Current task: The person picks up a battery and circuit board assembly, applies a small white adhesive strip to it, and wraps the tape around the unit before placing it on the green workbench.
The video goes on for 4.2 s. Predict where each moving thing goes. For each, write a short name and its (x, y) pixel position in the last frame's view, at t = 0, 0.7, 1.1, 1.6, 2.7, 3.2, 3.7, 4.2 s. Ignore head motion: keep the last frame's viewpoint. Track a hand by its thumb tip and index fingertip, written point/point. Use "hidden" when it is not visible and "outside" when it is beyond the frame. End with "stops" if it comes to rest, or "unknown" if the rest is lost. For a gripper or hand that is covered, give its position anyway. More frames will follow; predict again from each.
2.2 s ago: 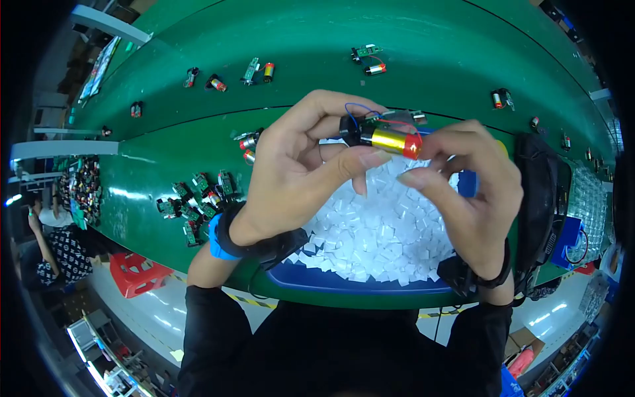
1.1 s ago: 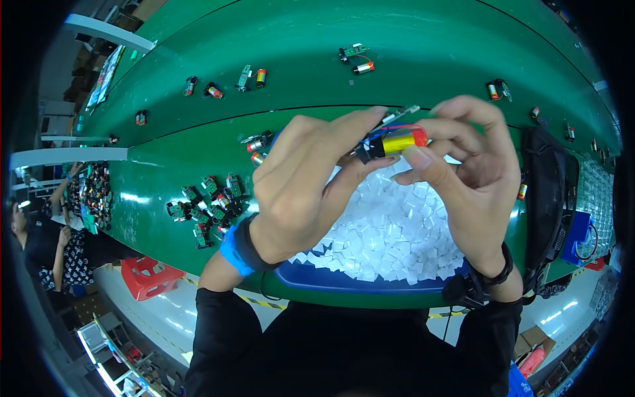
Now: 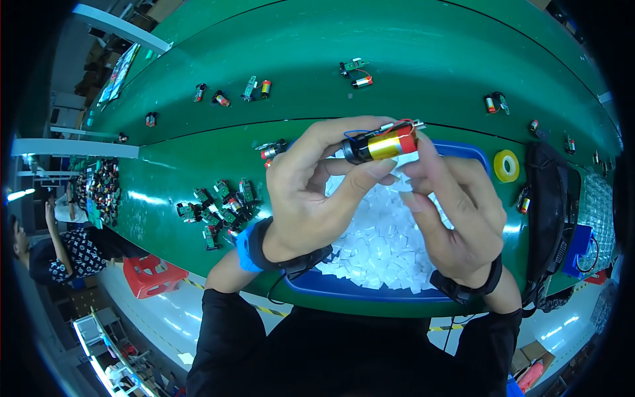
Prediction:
battery and circuit board assembly: (383, 143) (282, 84) (257, 88) stops
battery and circuit board assembly: (257, 88) (257, 94) (257, 95) (368, 160) (419, 146) (419, 147) (420, 143) (442, 169)
left hand: (382, 165)/(375, 115) (277, 76)/(259, 69) (254, 90)/(240, 82) (379, 174)/(377, 150) (387, 195)/(392, 176) (403, 174)/(400, 149) (409, 160)/(405, 141) (409, 167)/(413, 167)
right hand: (410, 188)/(413, 145) (399, 190)/(388, 157) (398, 192)/(388, 169) (411, 179)/(412, 159) (449, 189)/(450, 160) (433, 180)/(448, 152) (446, 177)/(449, 152) (437, 188)/(448, 160)

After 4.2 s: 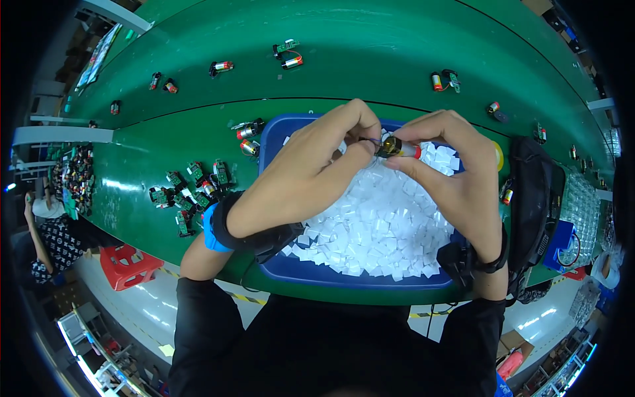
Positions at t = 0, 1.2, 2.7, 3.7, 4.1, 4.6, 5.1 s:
battery and circuit board assembly: (397, 148) (427, 157) (440, 150) (421, 126) (400, 108) (290, 57) (290, 57)
battery and circuit board assembly: (288, 55) (288, 55) (288, 55) (288, 55) (288, 55) (244, 65) (375, 133)
left hand: (361, 146)/(367, 146) (415, 182)/(424, 145) (403, 169)/(421, 117) (405, 151)/(411, 98) (390, 123)/(389, 95) (251, 52)/(240, 42) (369, 141)/(368, 107)
right hand: (394, 170)/(406, 139) (444, 174)/(449, 155) (445, 158)/(455, 130) (425, 171)/(445, 125) (410, 182)/(415, 124) (421, 176)/(417, 153) (419, 154)/(424, 129)

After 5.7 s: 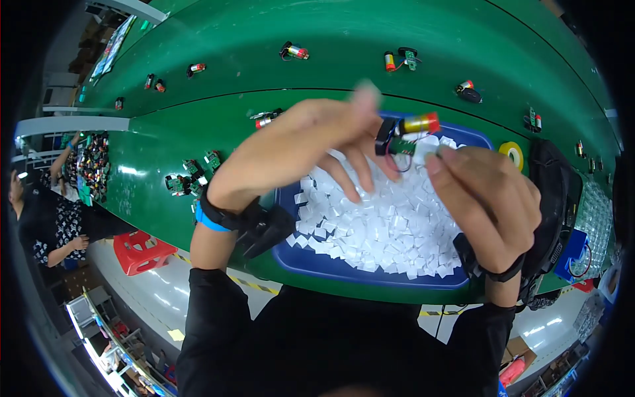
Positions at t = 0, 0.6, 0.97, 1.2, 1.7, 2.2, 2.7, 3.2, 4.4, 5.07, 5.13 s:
battery and circuit board assembly: (407, 135) (393, 107) (413, 140) (398, 153) (381, 136) (390, 121) (406, 131) (401, 145) (287, 48) stops
battery and circuit board assembly: (401, 60) (401, 60) (401, 60) (401, 60) (401, 60) (401, 60) (401, 60) (401, 60) (407, 129) (399, 114) (405, 122)
small white adhesive strip: (427, 152) (405, 135) hidden hidden hidden hidden hidden hidden hidden hidden hidden
left hand: (386, 120)/(394, 122) (387, 135)/(382, 116) (383, 145)/(388, 142) (376, 131)/(391, 136) (387, 153)/(404, 136) (400, 157)/(409, 113) (391, 151)/(396, 102) (393, 163)/(399, 124) (387, 138)/(394, 105) (392, 155)/(399, 135) (390, 156)/(400, 128)
right hand: (442, 175)/(441, 157) (437, 135)/(441, 123) (414, 153)/(418, 126) (416, 170)/(421, 142) (415, 163)/(421, 150) (423, 140)/(438, 122) (414, 164)/(438, 128) (419, 162)/(444, 126) (420, 146)/(429, 130) (417, 165)/(428, 139) (417, 162)/(431, 139)

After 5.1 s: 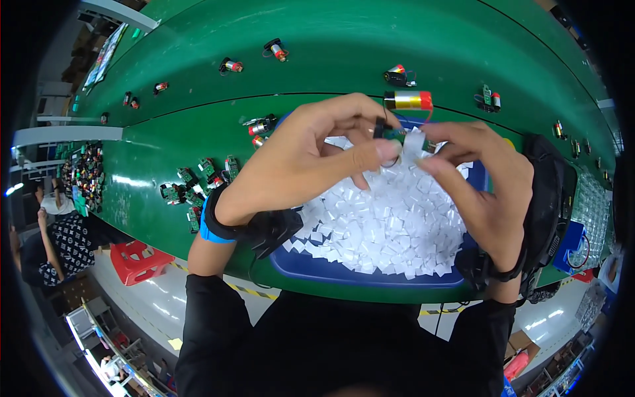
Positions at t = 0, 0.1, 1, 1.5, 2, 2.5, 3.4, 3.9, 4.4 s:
battery and circuit board assembly: (403, 115) (410, 123) (409, 153) (398, 141) (399, 140) (432, 137) (425, 143) (296, 61) (280, 60)
battery and circuit board assembly: (399, 75) (399, 75) (399, 75) (399, 75) (399, 75) (399, 75) (399, 75) (399, 75) (386, 93)
left hand: (394, 156)/(400, 135) (392, 158)/(401, 128) (390, 155)/(393, 155) (378, 115)/(399, 119) (399, 175)/(407, 139) (397, 157)/(400, 108) (402, 164)/(402, 124) (303, 59)/(294, 51) (363, 84)/(360, 73)
right hand: (419, 166)/(430, 139) (420, 162)/(433, 138) (414, 161)/(418, 133) (412, 173)/(420, 158) (425, 162)/(427, 144) (418, 176)/(439, 137) (422, 153)/(428, 118) (436, 141)/(436, 108) (440, 138)/(446, 110)

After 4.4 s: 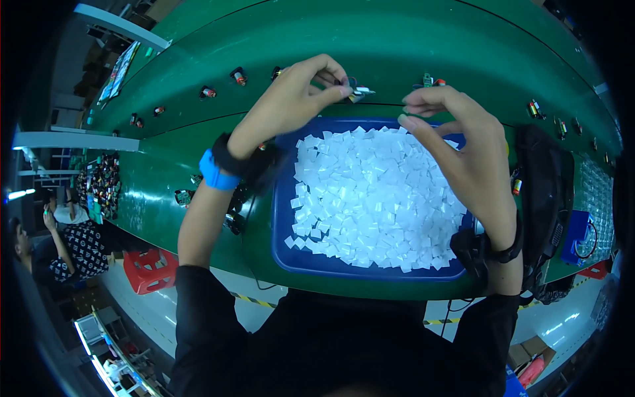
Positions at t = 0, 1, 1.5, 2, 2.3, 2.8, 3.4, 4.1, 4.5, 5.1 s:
battery and circuit board assembly: (355, 92) (367, 101) (369, 103) (368, 134) (357, 121) (362, 110) (367, 129) (373, 137) (358, 145) (371, 133)
small white adhesive strip: hidden hidden hidden (382, 154) (376, 153) (383, 132) hidden hidden hidden hidden
left hand: (346, 91)/(344, 82) (355, 134)/(361, 117) (356, 134)/(359, 119) (356, 148)/(371, 140) (363, 150)/(370, 119) (363, 145)/(352, 111) (365, 142)/(363, 123) (353, 123)/(374, 121) (357, 128)/(378, 123) (370, 158)/(379, 121)
right hand: (408, 125)/(411, 100) (412, 148)/(400, 117) (414, 147)/(410, 115) (404, 169)/(393, 147) (398, 173)/(382, 150) (401, 137)/(402, 123) (391, 145)/(390, 114) (399, 160)/(390, 137) (400, 164)/(384, 148) (407, 161)/(394, 132)

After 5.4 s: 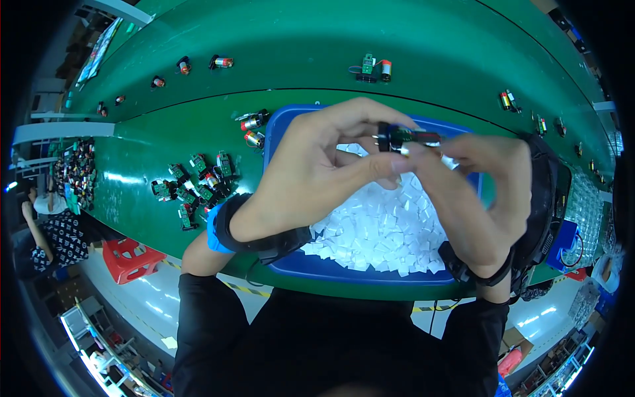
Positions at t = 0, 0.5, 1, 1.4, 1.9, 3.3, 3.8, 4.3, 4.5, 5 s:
battery and circuit board assembly: (408, 141) (482, 154) (478, 161) (472, 151) (472, 171) (283, 44) stops
battery and circuit board assembly: (373, 68) (373, 68) (373, 68) (373, 68) (373, 68) (328, 72) (398, 143) (405, 137) (412, 114) (418, 113)
small white adhesive strip: hidden hidden hidden hidden hidden hidden hidden (419, 153) (429, 140) (431, 127)
left hand: (400, 169)/(409, 124) (396, 168)/(401, 112) (392, 168)/(399, 121) (409, 158)/(409, 120) (408, 173)/(411, 141) (323, 84)/(310, 77) (386, 132)/(392, 118) (387, 142)/(386, 142) (400, 145)/(391, 142) (402, 146)/(402, 131)
right hand: (432, 172)/(434, 152) (422, 173)/(450, 137) (425, 172)/(456, 136) (429, 160)/(463, 125) (429, 173)/(443, 153) (431, 164)/(442, 139) (421, 151)/(427, 123) (439, 167)/(439, 146) (431, 165)/(437, 134) (420, 170)/(429, 152)

